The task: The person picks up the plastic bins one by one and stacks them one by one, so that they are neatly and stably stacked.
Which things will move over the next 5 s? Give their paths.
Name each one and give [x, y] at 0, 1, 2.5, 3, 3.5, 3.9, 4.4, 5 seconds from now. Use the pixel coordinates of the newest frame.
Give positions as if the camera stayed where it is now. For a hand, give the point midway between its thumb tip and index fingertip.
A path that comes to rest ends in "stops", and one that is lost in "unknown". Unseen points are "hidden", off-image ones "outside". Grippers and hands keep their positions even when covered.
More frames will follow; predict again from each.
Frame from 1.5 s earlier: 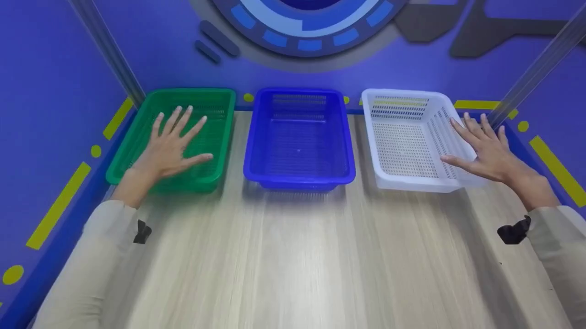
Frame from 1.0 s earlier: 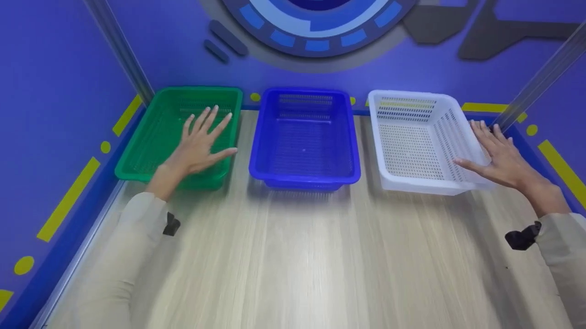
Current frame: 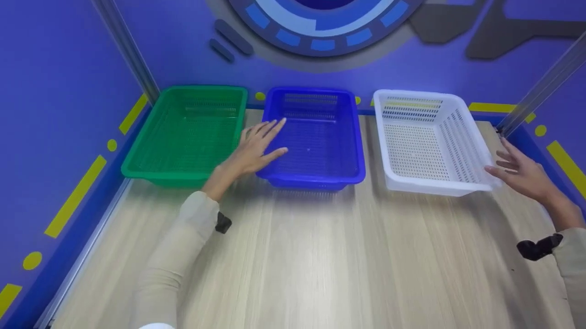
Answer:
white plastic basket: [428, 143] [428, 143] [428, 143] [429, 143] [435, 139] [438, 131] [438, 120] [438, 121]
left hand: [288, 138] [374, 151] [393, 160] [393, 161] [395, 154] [391, 148] [388, 137] [387, 134]
right hand: [494, 155] [492, 170] [491, 170] unknown

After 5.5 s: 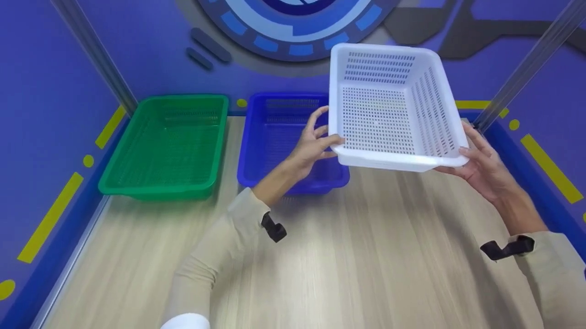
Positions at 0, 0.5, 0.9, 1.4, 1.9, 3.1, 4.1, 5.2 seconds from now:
white plastic basket: [389, 110] [390, 109] [390, 109] [392, 110] [392, 111] [355, 121] [351, 129] [347, 138]
left hand: [338, 127] [336, 128] [336, 127] [336, 126] [334, 126] [305, 136] [304, 140] [303, 152]
right hand: [460, 138] [458, 135] [460, 135] [459, 135] [458, 135] [417, 145] [411, 151] [402, 162]

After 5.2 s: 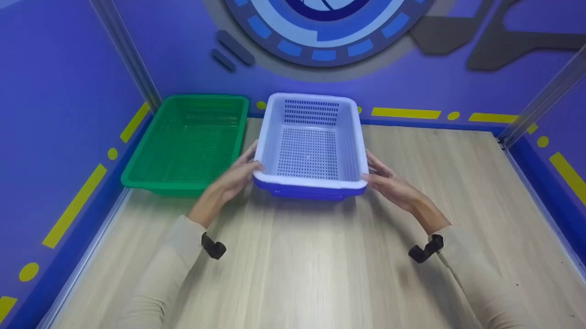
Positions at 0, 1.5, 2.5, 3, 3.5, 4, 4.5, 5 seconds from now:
left hand: [266, 158] [239, 140] [136, 148] [138, 157] stops
right hand: [366, 166] [362, 143] [273, 145] [251, 155] [258, 153] [248, 159] [238, 166] [239, 164]

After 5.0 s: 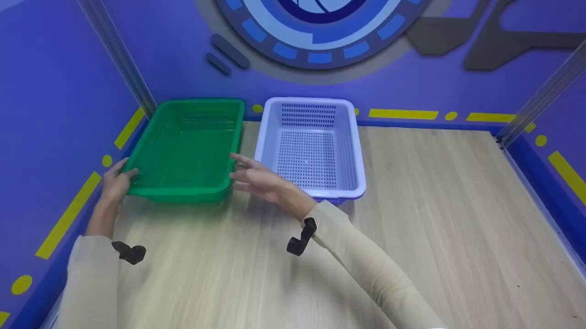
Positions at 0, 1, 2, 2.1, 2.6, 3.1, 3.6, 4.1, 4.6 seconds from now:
green plastic basket: [189, 150] [190, 143] [191, 134] [193, 134] [203, 134] [214, 132] [220, 132] [228, 132] [241, 131]
left hand: [135, 165] [137, 165] [135, 155] [136, 153] [142, 143] [158, 140] [167, 143] [166, 137] [180, 135]
right hand: [235, 169] [247, 160] [251, 144] [254, 144] [268, 141] [279, 139] [286, 138] [297, 137] [311, 138]

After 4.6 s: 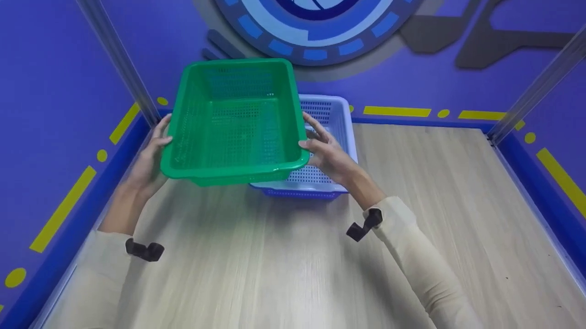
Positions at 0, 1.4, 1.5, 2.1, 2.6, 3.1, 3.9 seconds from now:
green plastic basket: [237, 123] [283, 124] [286, 124] [296, 123] [301, 123] [304, 125] [304, 133]
left hand: [176, 127] [223, 127] [226, 128] [238, 129] [245, 127] [250, 130] [254, 137]
right hand: [306, 132] [351, 136] [352, 137] [362, 139] [365, 138] [366, 142] [363, 150]

